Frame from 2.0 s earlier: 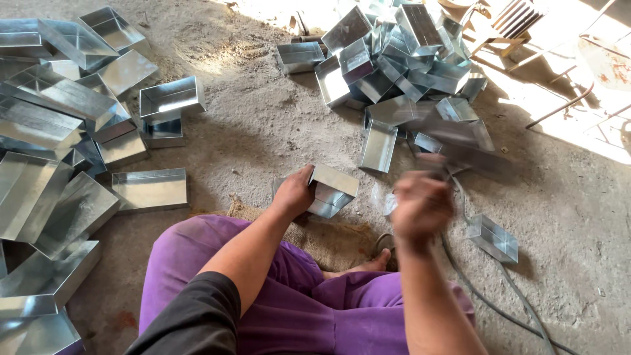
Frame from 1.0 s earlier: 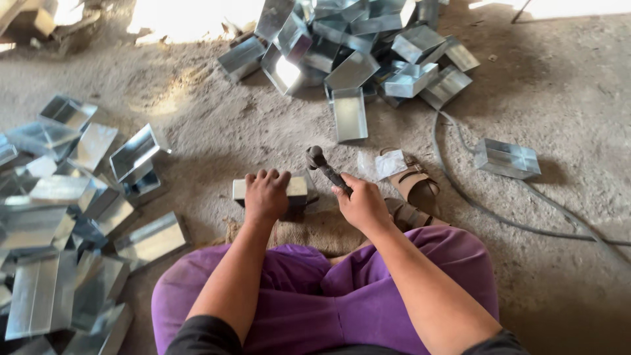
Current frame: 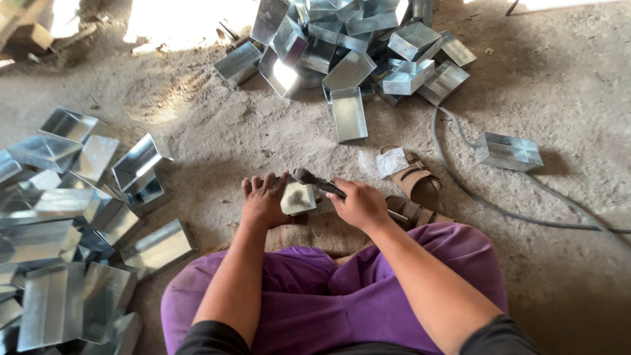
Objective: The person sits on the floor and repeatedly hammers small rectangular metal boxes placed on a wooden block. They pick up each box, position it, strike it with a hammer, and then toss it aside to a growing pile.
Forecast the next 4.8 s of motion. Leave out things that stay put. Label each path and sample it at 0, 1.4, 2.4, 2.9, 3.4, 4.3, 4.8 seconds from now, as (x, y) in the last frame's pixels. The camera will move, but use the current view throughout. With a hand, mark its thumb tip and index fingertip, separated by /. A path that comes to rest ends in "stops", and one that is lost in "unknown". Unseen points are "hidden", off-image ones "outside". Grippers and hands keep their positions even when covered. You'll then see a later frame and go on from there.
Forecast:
ball-peen hammer: (327, 186) (415, 175) (323, 189) (328, 237) (330, 244) (352, 222) (361, 209)
rectangular sheet-metal box: (290, 197) (279, 212) (282, 195) (286, 194) (402, 80) (371, 88) (371, 88)
rectangular sheet-metal box: (115, 336) (115, 336) (115, 336) hidden hidden (116, 350) (112, 354)
left hand: (303, 224)/(284, 171) (276, 204)/(255, 195) (284, 226)/(266, 175) (303, 233)/(283, 175) (405, 102)/(420, 48) (149, 318)/(123, 315) (143, 344)/(140, 338)
right hand: (327, 191)/(333, 178) (387, 195)/(382, 179) (331, 200)/(337, 200) (335, 244)/(345, 245) (342, 252)/(344, 245) (355, 231)/(354, 207) (365, 216)/(367, 199)

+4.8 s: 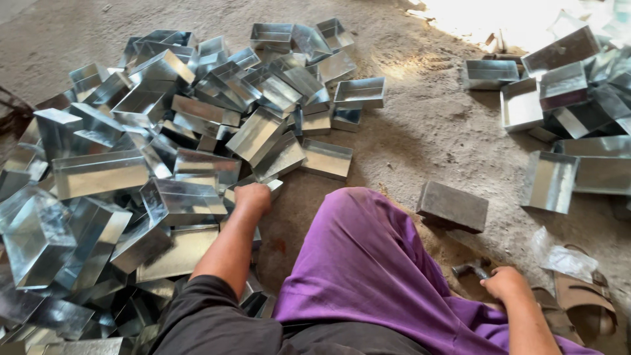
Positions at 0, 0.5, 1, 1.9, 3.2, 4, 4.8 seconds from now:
ball-peen hammer: (478, 271) (541, 253) (557, 249) (508, 233) (492, 243) (536, 220) (498, 183)
rectangular sheet-metal box: (256, 191) (390, 175) (456, 199) (466, 195) (469, 206) (467, 187) (473, 202)
left hand: (262, 204)/(262, 199) (359, 177)/(353, 171) (406, 208)/(407, 201) (427, 221)/(444, 173) (437, 190)/(453, 191) (442, 188)/(450, 186) (450, 199)/(450, 186)
right hand: (479, 280)/(491, 268) (533, 264)/(546, 263) (546, 255)/(557, 252) (502, 240)/(509, 234) (491, 255)/(497, 252) (528, 232)/(535, 227) (501, 198)/(508, 190)

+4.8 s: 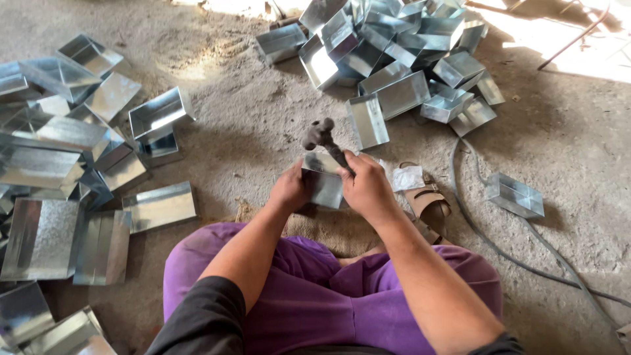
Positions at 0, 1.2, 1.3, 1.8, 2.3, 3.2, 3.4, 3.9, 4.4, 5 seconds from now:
ball-peen hammer: (333, 151) (390, 171) (388, 173) (397, 171) (388, 170) (370, 178) (399, 173) (346, 179) (373, 176) (384, 177)
rectangular sheet-metal box: (323, 179) (303, 178) (303, 180) (292, 192) (307, 162) (311, 160) (293, 185) (278, 189) (296, 180) (293, 190)
left hand: (312, 175)/(307, 161) (310, 207)/(297, 155) (306, 211)/(303, 151) (301, 185)/(272, 161) (312, 198)/(285, 139) (314, 195)/(289, 141) (297, 187)/(275, 145) (285, 185)/(264, 170) (307, 201)/(288, 156) (279, 176)/(281, 164)
right hand: (342, 164)/(344, 153) (388, 187)/(397, 172) (387, 189)/(396, 173) (388, 184)/(388, 187) (387, 183)/(396, 167) (371, 189)/(376, 173) (397, 186)/(403, 172) (350, 195)/(353, 178) (367, 185)/(369, 178) (378, 186)/(377, 180)

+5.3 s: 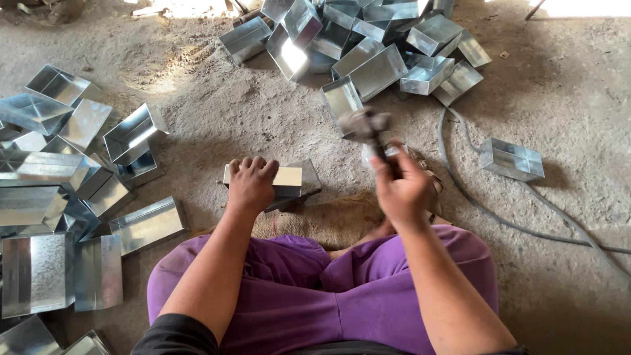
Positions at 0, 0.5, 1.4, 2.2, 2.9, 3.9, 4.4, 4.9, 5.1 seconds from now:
ball-peen hammer: (378, 146) (332, 165) (520, 163) (370, 156) (358, 162) (333, 180) (470, 152) (336, 166) (325, 184)
rectangular sheet-metal box: (266, 180) (271, 178) (314, 180) (292, 172) (288, 183) (285, 177) (264, 196) stops
left hand: (267, 175)/(273, 167) (272, 173)/(277, 167) (291, 178)/(290, 170) (282, 169)/(282, 160) (295, 216)/(281, 158) (283, 206)/(278, 154) (269, 192)/(252, 180) (266, 194)/(251, 177) (268, 193)/(253, 175)
right hand: (378, 155)/(388, 139) (334, 178)/(337, 163) (533, 153)/(514, 159) (372, 178)/(379, 162) (358, 177)/(364, 167) (339, 192)/(345, 185) (435, 180)/(437, 167) (341, 183)/(342, 170) (330, 195)/(333, 191)

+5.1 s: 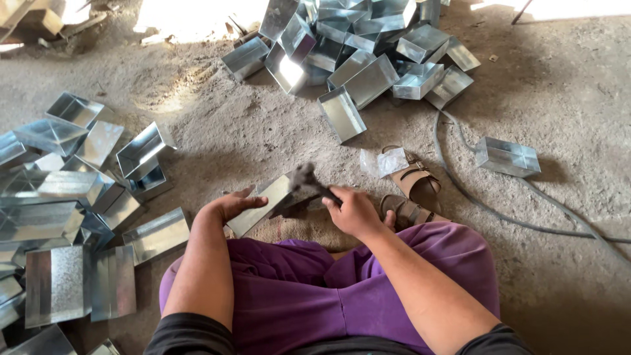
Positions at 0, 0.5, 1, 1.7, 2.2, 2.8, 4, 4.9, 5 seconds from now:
ball-peen hammer: (318, 188) (342, 205) (348, 206) (353, 203) (357, 201) (389, 161) (331, 173) (314, 174) (317, 172)
rectangular sheet-metal box: (260, 205) (276, 198) (398, 27) hidden hidden hidden (416, 89) stops
rectangular sheet-metal box: hidden hidden hidden outside outside (122, 277) (266, 180) (254, 197) (252, 199)
left hand: (265, 202)/(251, 186) (278, 231)/(270, 188) (392, 91)/(387, 49) (241, 268)/(213, 246) (136, 311)/(106, 311) (132, 287)/(133, 280) (277, 210)/(258, 161) (260, 190)/(242, 184) (261, 190)/(241, 177)
right hand: (324, 198)/(327, 194) (349, 225)/(351, 227) (349, 227)/(350, 225) (359, 216)/(360, 211) (357, 218)/(362, 210) (390, 176)/(387, 149) (342, 196)/(344, 188) (334, 201)/(331, 185) (333, 199)/(335, 188)

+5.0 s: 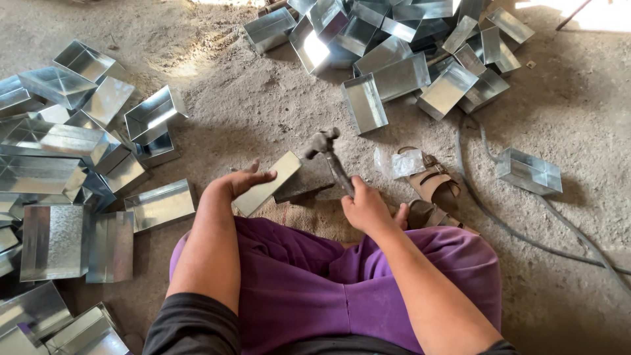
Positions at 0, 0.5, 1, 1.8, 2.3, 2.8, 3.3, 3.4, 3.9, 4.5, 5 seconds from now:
ball-peen hammer: (335, 166) (355, 160) (534, 225) (367, 169) (375, 171) (498, 199) (307, 150) (334, 131) (337, 150) (345, 172) (344, 177)
rectangular sheet-metal box: (266, 184) (295, 172) (293, 154) (298, 153) (298, 185) (301, 175) (301, 174) (303, 173) (298, 172) (284, 177) (293, 185)
left hand: (274, 175)/(254, 158) (303, 201)/(285, 145) (311, 180)/(280, 132) (300, 184)/(280, 128) (287, 170)/(291, 168) (295, 174)/(293, 156) (298, 172)/(294, 154) (299, 173)/(294, 153) (290, 172)/(291, 154) (286, 172)/(293, 165) (288, 163)/(290, 156)
right hand: (348, 196)/(351, 184) (362, 192)/(366, 184) (473, 197)/(483, 190) (374, 202)/(375, 194) (374, 203)/(372, 195) (599, 219)/(541, 219) (324, 190)/(326, 164) (337, 187)/(336, 174) (347, 192)/(349, 169) (350, 189)/(352, 171) (346, 189)/(350, 174)

